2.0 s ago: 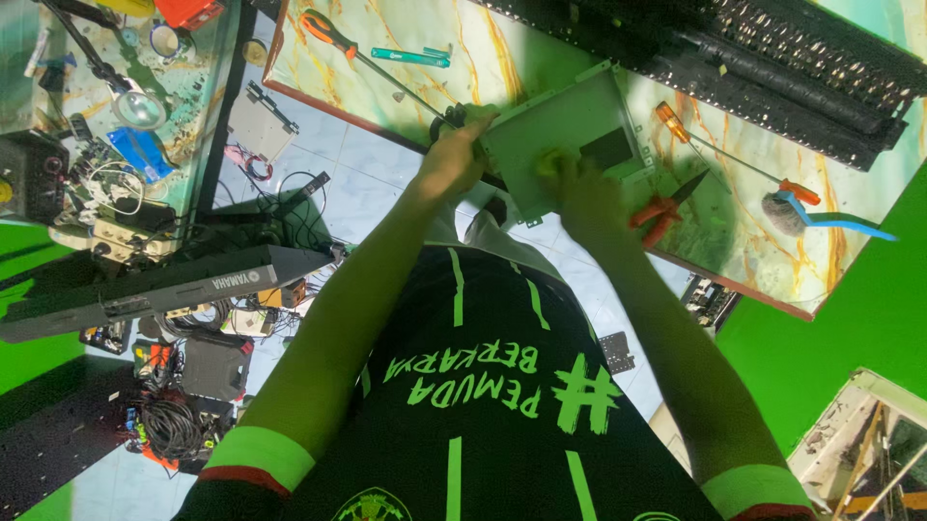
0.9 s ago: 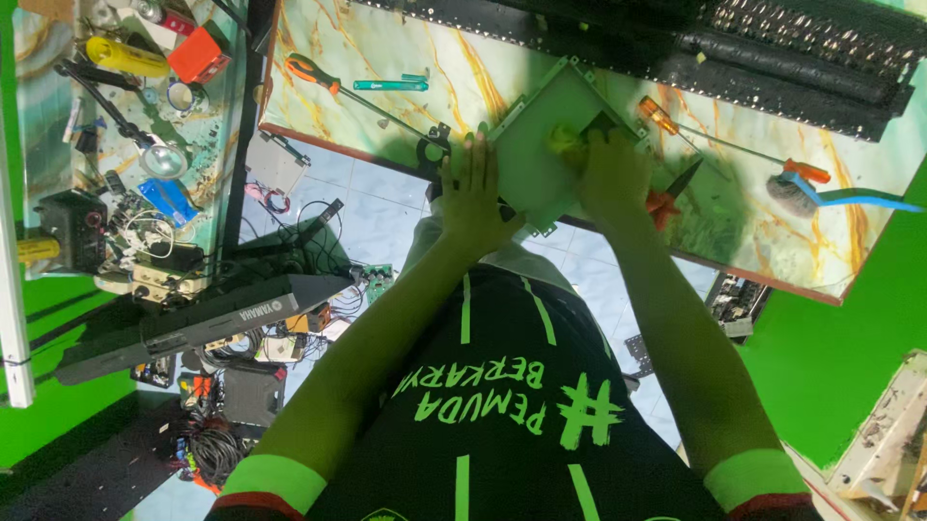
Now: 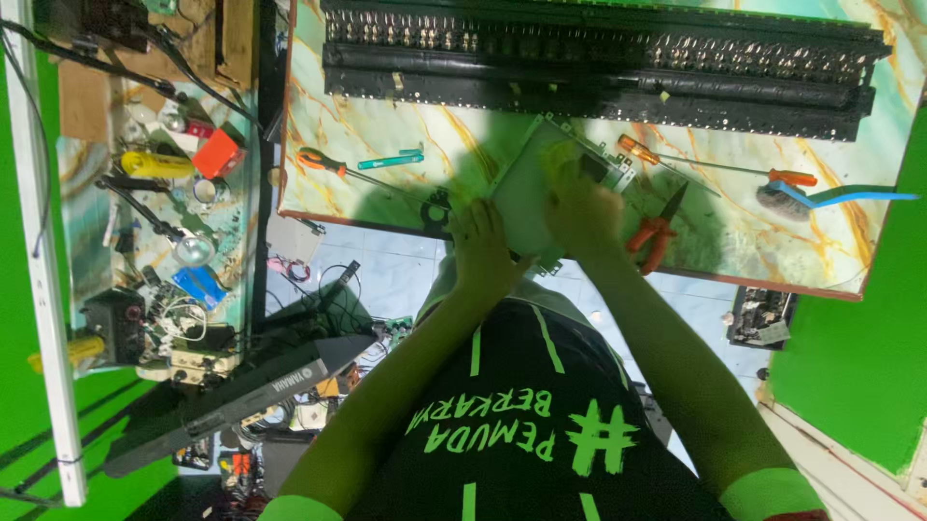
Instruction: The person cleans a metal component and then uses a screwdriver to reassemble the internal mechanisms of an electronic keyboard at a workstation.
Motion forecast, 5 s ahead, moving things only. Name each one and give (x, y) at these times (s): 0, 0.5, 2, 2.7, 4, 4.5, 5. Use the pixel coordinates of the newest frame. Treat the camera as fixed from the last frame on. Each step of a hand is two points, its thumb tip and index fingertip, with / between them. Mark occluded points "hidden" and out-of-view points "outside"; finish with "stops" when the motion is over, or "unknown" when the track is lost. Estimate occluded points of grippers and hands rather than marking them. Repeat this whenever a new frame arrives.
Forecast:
grey metal plate: (550, 191) (548, 184) (519, 189) (518, 189) (522, 183) (518, 171) (511, 161)
yellow sponge: (558, 156) (513, 158) (488, 131) (511, 134) (545, 177) (502, 213) (489, 219)
left hand: (535, 257)/(488, 201) (496, 203)/(485, 171) (480, 166)/(481, 122) (478, 166)/(489, 126) (485, 160)/(490, 124) (471, 151)/(471, 136) (470, 144)/(462, 137)
right hand: (556, 206)/(559, 172) (509, 187)/(526, 140) (492, 150)/(495, 144) (510, 159)/(516, 154) (559, 203)/(556, 176) (516, 238)/(501, 212) (512, 233)/(487, 216)

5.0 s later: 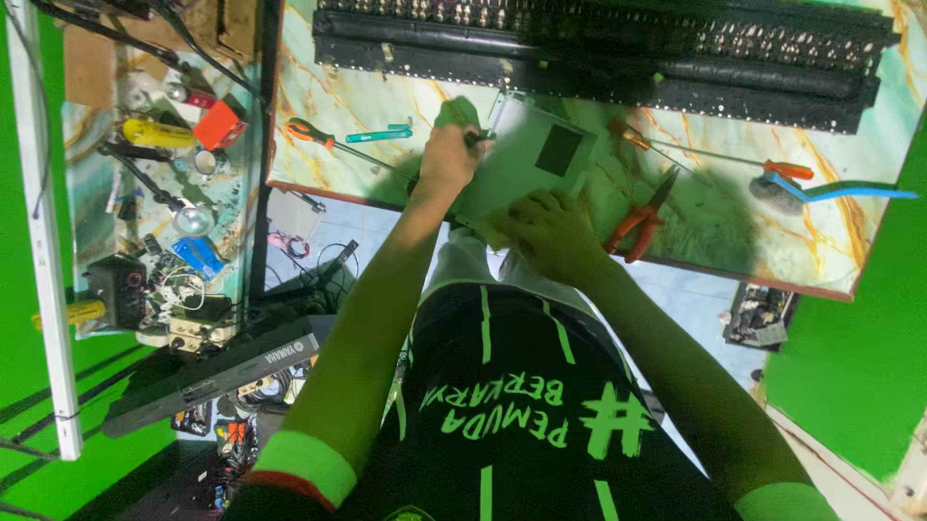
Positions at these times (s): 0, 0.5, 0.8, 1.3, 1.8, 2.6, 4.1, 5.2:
yellow sponge: (500, 229) (524, 248) (524, 237) (527, 244) (546, 186) (571, 125) (594, 126) (587, 134)
left hand: (485, 146)/(477, 139) (476, 180)/(464, 172) (469, 169)/(464, 159) (468, 173)/(460, 161) (537, 208)/(524, 155) (539, 224)/(529, 163) (551, 224)/(532, 164) (472, 154)/(484, 132)
right hand: (522, 244)/(498, 225) (544, 235)/(521, 232) (549, 239)/(529, 229) (547, 248)/(531, 232) (559, 214)/(552, 183) (575, 167)/(579, 134) (588, 135)/(609, 124) (615, 131)/(586, 141)

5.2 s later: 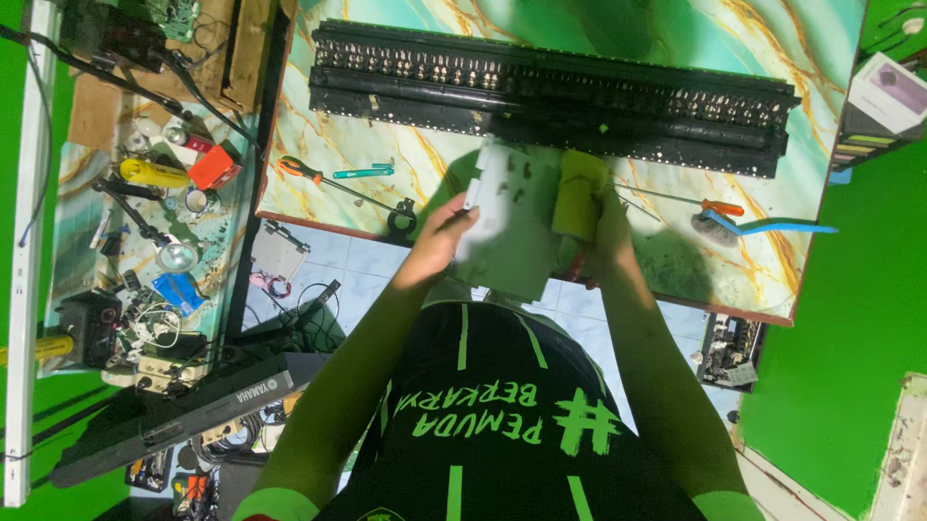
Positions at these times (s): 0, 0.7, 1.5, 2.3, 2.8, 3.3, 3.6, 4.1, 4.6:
yellow sponge: (578, 195) (554, 189) (578, 212) (512, 253) (505, 245) (489, 257) (490, 252) (472, 264) (485, 286)
left hand: (478, 212)/(488, 192) (483, 217)/(475, 213) (488, 222)/(476, 187) (501, 229)/(509, 189) (492, 225)/(513, 188) (481, 221)/(513, 193) (469, 214)/(514, 193) (461, 209)/(496, 197) (468, 198)/(508, 183)
right hand: (603, 193)/(576, 201) (565, 190)/(567, 177) (585, 218)/(593, 205) (523, 267)/(506, 249) (515, 264)/(500, 247) (504, 259)/(491, 240) (509, 261)/(498, 250) (480, 278)/(470, 271) (494, 296)/(479, 290)

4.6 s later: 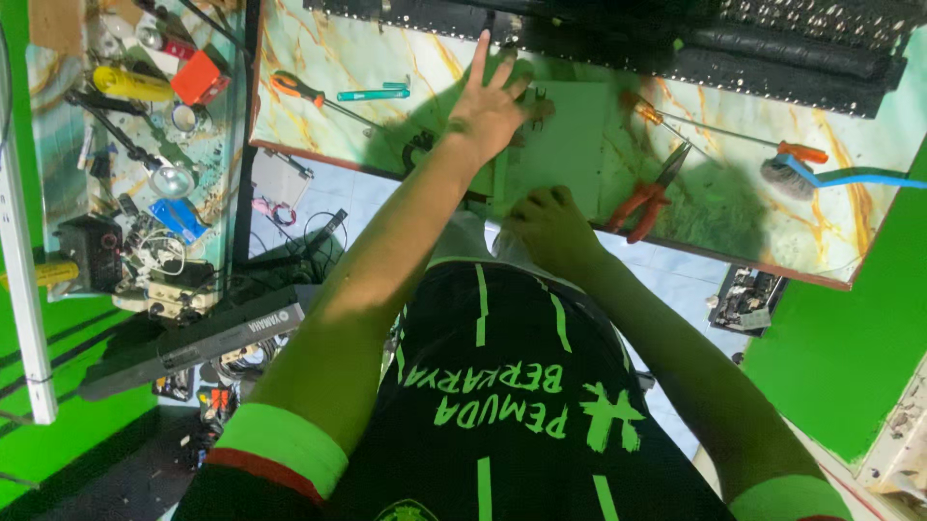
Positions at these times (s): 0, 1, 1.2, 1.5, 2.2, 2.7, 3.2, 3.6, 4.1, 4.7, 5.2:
yellow sponge: (514, 224) (526, 205) (553, 186) (574, 220) (619, 141) (590, 156) (593, 142) (579, 166) (565, 146) (521, 135) (552, 145)
left hand: (500, 118)/(549, 101) (522, 138)/(552, 104) (527, 145)/(555, 107) (531, 150)/(549, 80) (523, 172)/(512, 97) (540, 180)/(558, 107) (536, 184)/(556, 111) (536, 181)/(554, 106) (502, 182)/(524, 103) (508, 180)/(518, 97) (541, 160)/(550, 105)
right hand: (524, 235)/(506, 228) (528, 227)/(517, 211) (558, 209)/(562, 200) (589, 215)/(596, 204) (637, 125)/(647, 112) (590, 183)/(580, 159) (590, 165)/(591, 140) (581, 183)/(568, 159) (555, 163)/(554, 134) (530, 138)/(529, 109) (581, 152)/(588, 127)

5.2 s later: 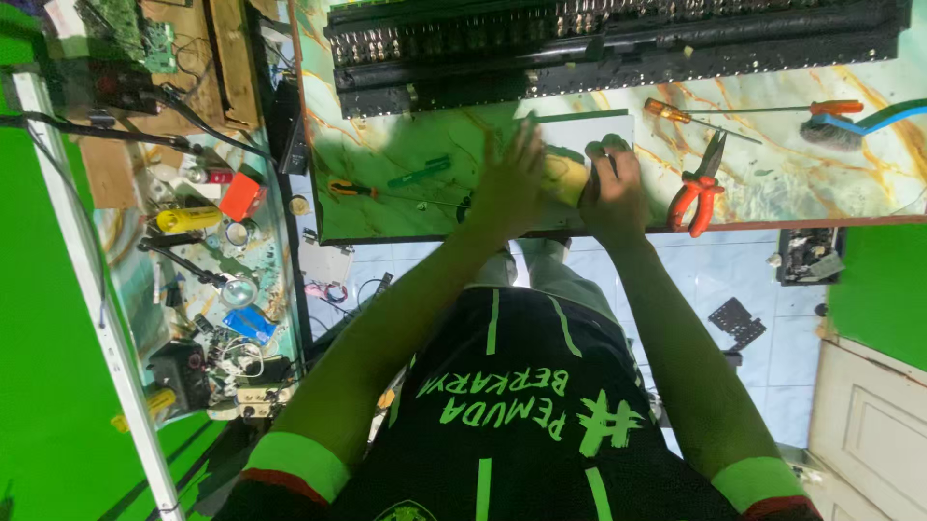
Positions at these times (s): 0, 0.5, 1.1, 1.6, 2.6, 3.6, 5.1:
yellow sponge: (563, 177) (554, 156) (532, 128) (513, 120) (540, 162) (509, 191) (548, 220)
left hand: (558, 192)/(551, 143) (558, 165)/(552, 139) (529, 134)/(524, 104) (520, 127)/(514, 99) (543, 175)/(535, 162) (507, 182)/(499, 172) (512, 207)/(535, 181)
right hand: (593, 175)/(592, 152) (580, 179)/(589, 155) (584, 187)/(592, 155) (587, 184)/(591, 155) (591, 184)/(598, 152) (589, 184)/(597, 152) (559, 224)/(557, 221)

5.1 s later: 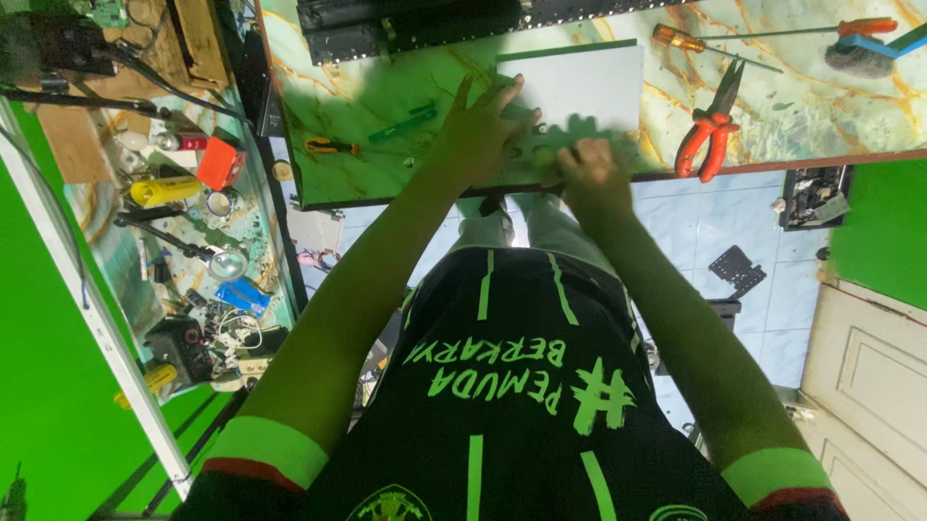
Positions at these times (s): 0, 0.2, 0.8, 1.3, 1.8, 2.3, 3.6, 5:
grey metal plate: (569, 113) (571, 117) (573, 108) (550, 108) (503, 121) (506, 125) (526, 125) (512, 91)
yellow sponge: (552, 164) (558, 165) (608, 143) (635, 130) (606, 125) (585, 95) (584, 121) (563, 159)
left hand: (512, 150)/(536, 120) (516, 153)/(538, 120) (502, 156)/(539, 114) (539, 142)/(526, 109) (548, 136)/(544, 76) (551, 141)/(547, 83) (495, 106)/(450, 94) (549, 81)/(542, 26)
right hand: (564, 167)/(562, 164) (574, 161)/(572, 156) (622, 154)/(627, 143) (648, 135)/(653, 115) (610, 134)/(621, 115) (572, 102)/(588, 90) (596, 112)/(592, 95) (595, 121)/(595, 108)

